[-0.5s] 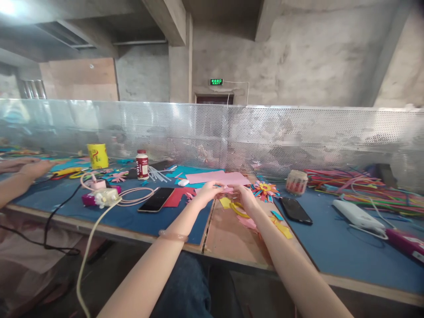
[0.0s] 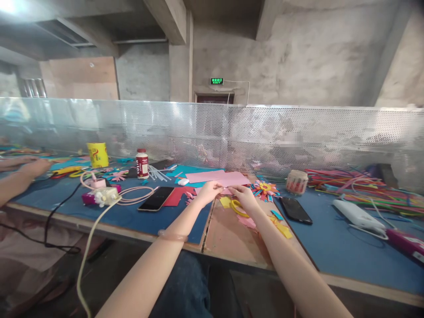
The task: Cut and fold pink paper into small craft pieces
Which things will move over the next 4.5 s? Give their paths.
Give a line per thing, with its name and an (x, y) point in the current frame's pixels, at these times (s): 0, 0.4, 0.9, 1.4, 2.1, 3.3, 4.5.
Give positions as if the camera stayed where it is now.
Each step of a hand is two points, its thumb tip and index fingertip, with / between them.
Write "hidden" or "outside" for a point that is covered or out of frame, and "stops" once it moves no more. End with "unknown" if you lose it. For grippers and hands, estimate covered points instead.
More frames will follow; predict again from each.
left hand: (225, 189)/(225, 189) (226, 190)/(224, 189) (225, 190)/(224, 189) (227, 190)/(225, 188) (230, 192)/(225, 192) (224, 195)/(223, 198) (229, 190)/(225, 190)
right hand: (229, 189)/(227, 188) (229, 189)/(226, 188) (229, 189)/(227, 189) (229, 189)/(226, 190) (227, 192)/(225, 194) (226, 196)/(226, 198) (224, 194)/(221, 191)

